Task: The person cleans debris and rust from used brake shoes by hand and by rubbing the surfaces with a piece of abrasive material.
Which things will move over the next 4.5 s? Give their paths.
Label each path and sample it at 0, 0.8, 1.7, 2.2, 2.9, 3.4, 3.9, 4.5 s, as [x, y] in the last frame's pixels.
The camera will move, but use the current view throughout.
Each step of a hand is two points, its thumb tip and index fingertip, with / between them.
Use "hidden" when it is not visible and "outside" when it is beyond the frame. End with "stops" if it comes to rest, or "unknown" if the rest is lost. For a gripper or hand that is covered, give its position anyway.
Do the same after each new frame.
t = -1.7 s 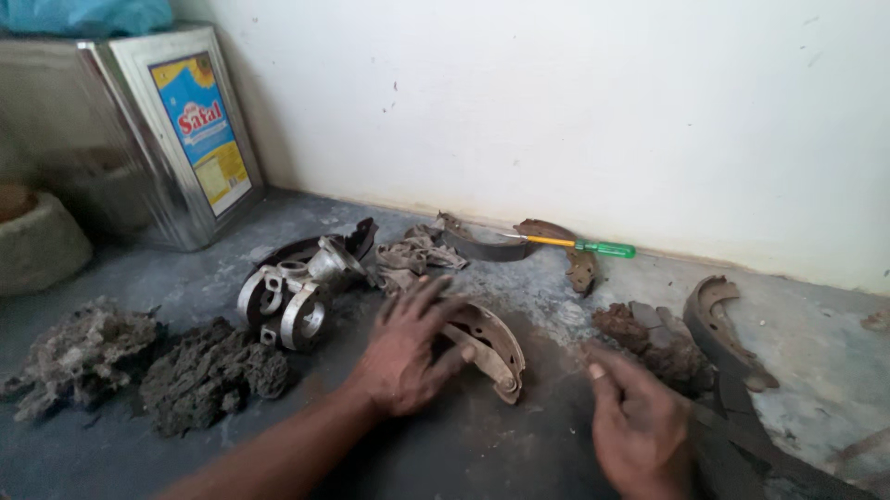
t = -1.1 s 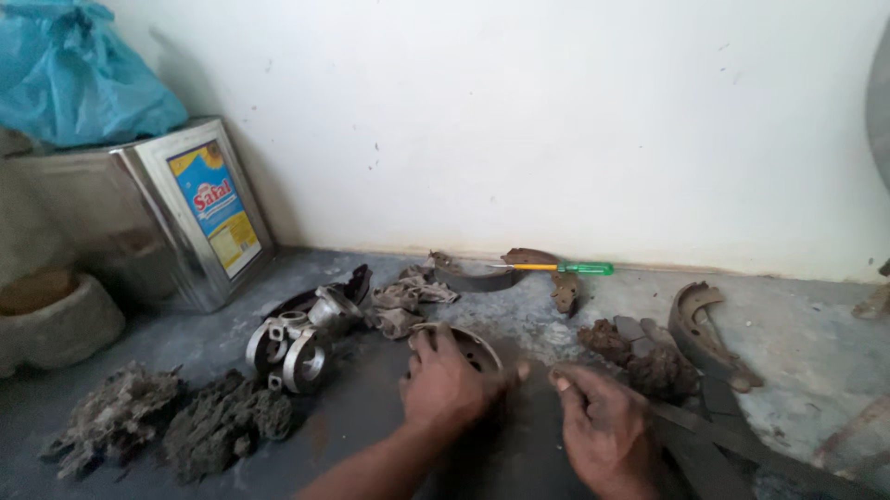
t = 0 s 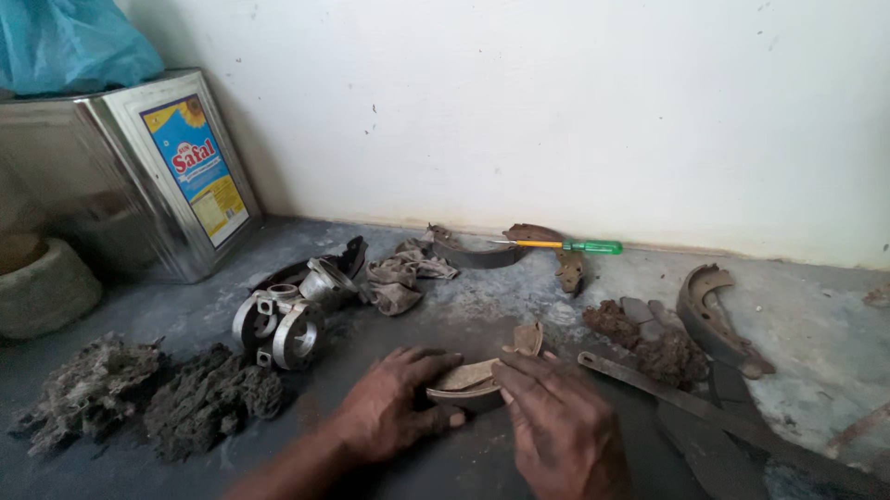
rusty curved brake shoe with lever: [483, 378] [480, 374] [484, 379] [502, 371] [488, 375] [479, 378] stops
small reddish-brown piece of sandpaper: hidden hidden hidden [584, 335] [505, 360] hidden hidden hidden
left hand: [456, 422]/[458, 354] [459, 425]/[450, 378] [454, 422]/[459, 367] [499, 412]/[485, 355] [466, 399]/[472, 362] [463, 402]/[467, 368] [464, 413]/[469, 379] [463, 407]/[469, 372]
right hand: [504, 391]/[500, 365] [502, 417]/[479, 384] [530, 393]/[508, 364] [602, 341]/[591, 324] [529, 384]/[519, 358] [517, 390]/[504, 363] [523, 389]/[511, 359] [525, 405]/[501, 366]

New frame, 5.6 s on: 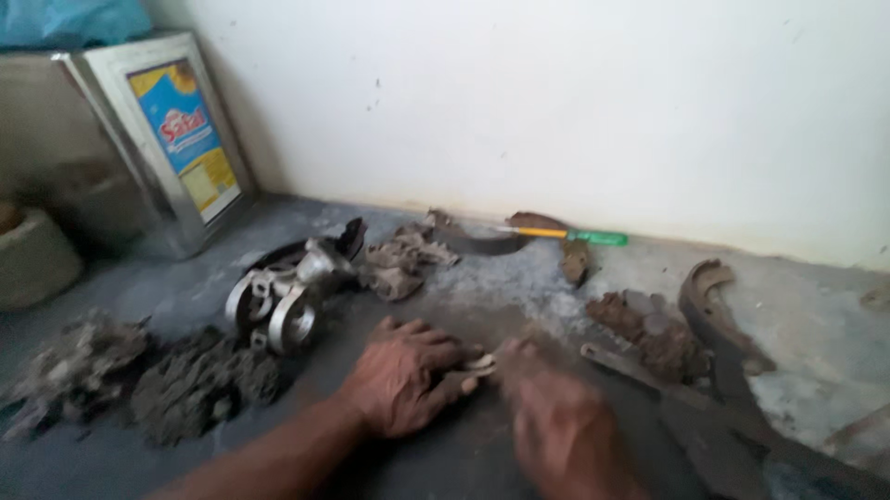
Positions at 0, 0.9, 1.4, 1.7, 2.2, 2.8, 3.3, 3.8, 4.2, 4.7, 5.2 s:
rusty curved brake shoe with lever: [483, 365] [483, 365] [490, 365] [471, 361] [454, 342] [486, 363] [475, 353] [473, 352] [474, 353] [477, 355] [473, 348]
small reddish-brown piece of sandpaper: hidden hidden [570, 346] [573, 352] [569, 348] [554, 364] [541, 352] hidden hidden hidden hidden
left hand: [469, 389]/[472, 356] [476, 386]/[477, 354] [469, 387]/[473, 354] [463, 323]/[459, 337] [417, 347]/[411, 335] [431, 340]/[411, 294] [447, 320]/[437, 295] [446, 431]/[453, 389] [450, 431]/[453, 379] stops
right hand: [523, 385]/[509, 352] [516, 395]/[501, 362] [588, 338]/[580, 329] [591, 336]/[576, 337] [588, 337]/[573, 334] [561, 368]/[557, 356] [557, 377]/[550, 354] [481, 427]/[453, 395] [497, 438]/[466, 382] [500, 430]/[473, 373] [503, 419]/[479, 380]

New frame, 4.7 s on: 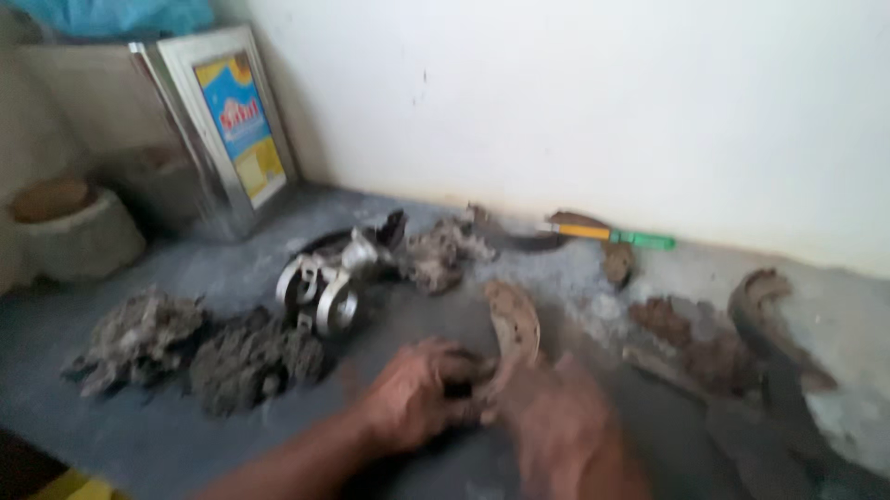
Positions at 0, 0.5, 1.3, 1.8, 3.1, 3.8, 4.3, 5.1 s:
left hand: [488, 416]/[491, 368] [487, 413]/[489, 363] [488, 411]/[490, 359] [484, 423]/[495, 368] [486, 387]/[488, 371] [491, 384]/[495, 361] [487, 380]/[493, 355] [507, 382]/[512, 333]
right hand: [535, 420]/[510, 362] [539, 409]/[516, 369] [537, 401]/[519, 358] [580, 358]/[578, 329] [547, 379]/[516, 342] [563, 383]/[539, 327] [547, 378]/[532, 336] [539, 370]/[534, 328]

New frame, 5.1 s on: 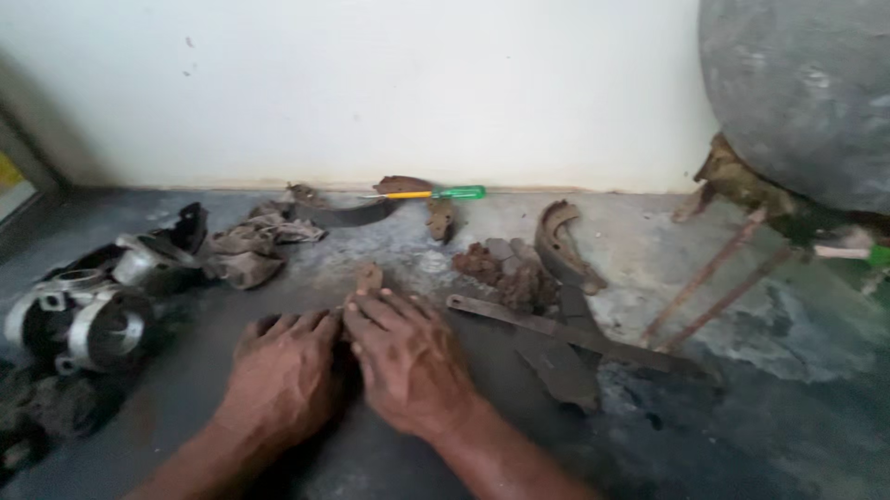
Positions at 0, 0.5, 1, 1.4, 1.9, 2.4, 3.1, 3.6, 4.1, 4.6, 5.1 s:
rusty curved brake shoe with lever: [350, 312] [350, 322] [358, 310] [359, 311] [366, 313] [367, 320] [370, 315] [368, 321] [361, 323] [371, 318] [359, 327]
left hand: [339, 367]/[339, 315] [339, 353]/[335, 322] [344, 347]/[350, 309] [344, 349]/[349, 312] [348, 350]/[351, 316] [337, 358]/[353, 321] [347, 348]/[355, 323] [346, 349]/[355, 323] stops
right hand: [360, 346]/[349, 306] [362, 346]/[354, 307] [380, 330]/[366, 298] [395, 338]/[379, 307] [390, 323]/[376, 292] [438, 282]/[435, 261] [399, 316]/[390, 293] [400, 318]/[392, 292] [399, 323]/[390, 290] [398, 302]/[396, 281] [383, 324]/[375, 307]

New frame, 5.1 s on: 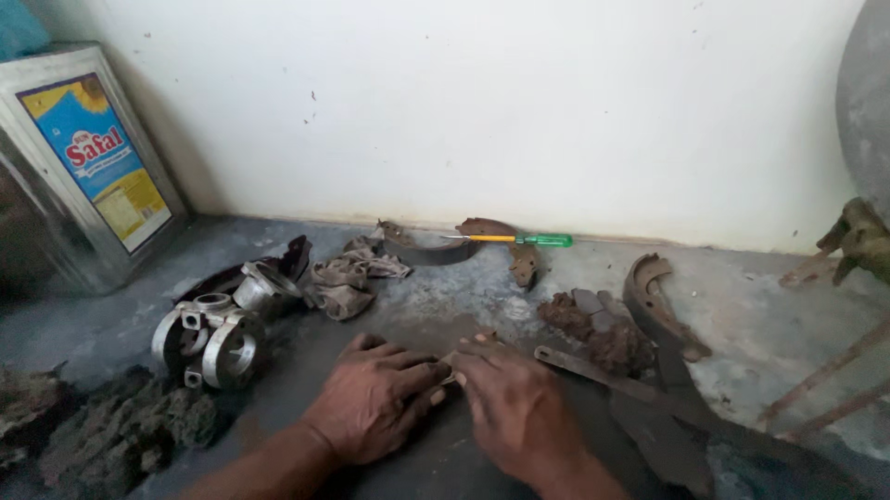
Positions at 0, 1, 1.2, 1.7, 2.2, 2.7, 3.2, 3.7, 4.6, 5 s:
rusty curved brake shoe with lever: [451, 371] [449, 374] [447, 373] [387, 377] [397, 369] [437, 361] [432, 360] [432, 364] [433, 368] [459, 367]
small reddish-brown piece of sandpaper: hidden [476, 351] [521, 330] [472, 395] [507, 347] [465, 346] [461, 350] [457, 353] [472, 344] hidden
left hand: [437, 398]/[443, 372] [439, 406]/[425, 352] [429, 393]/[408, 337] [365, 358]/[355, 324] [436, 451]/[366, 335] [436, 463]/[415, 340] [437, 458]/[417, 336] [438, 465]/[413, 342] [446, 472]/[421, 342] [449, 469]/[437, 360]
right hand: [475, 371]/[467, 352] [492, 356]/[478, 357] [547, 321]/[519, 323] [499, 353]/[486, 375] [535, 326]/[508, 345] [472, 358]/[465, 342] [449, 442]/[423, 396] [439, 421]/[434, 384] [453, 385]/[456, 342] [485, 380]/[486, 336]

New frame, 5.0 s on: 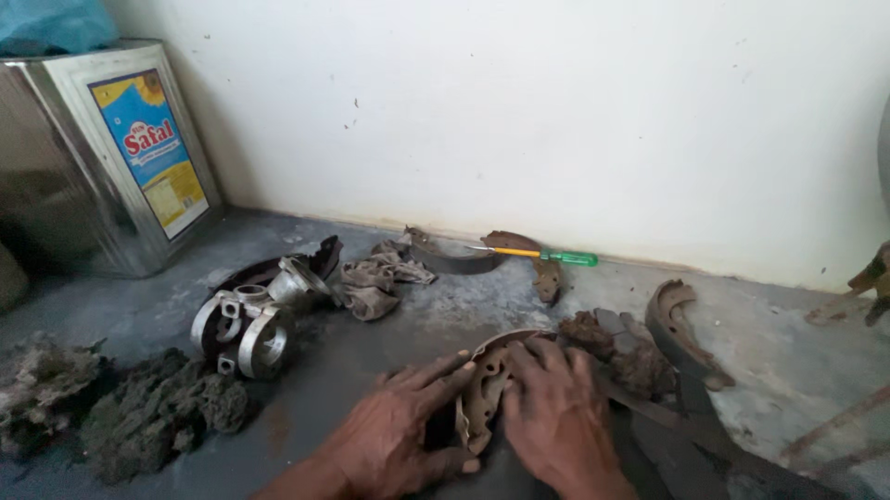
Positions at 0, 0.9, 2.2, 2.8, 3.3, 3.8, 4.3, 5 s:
left hand: [473, 472]/[464, 364] [471, 466]/[471, 384] [467, 466]/[473, 396] [471, 469]/[473, 399] [463, 462]/[467, 415] stops
right hand: [511, 387]/[513, 344] [499, 374]/[511, 341] [507, 379]/[510, 344] [507, 377]/[507, 347] [530, 369]/[517, 340] [529, 379]/[516, 337] [518, 396]/[504, 334] [531, 395]/[518, 337]

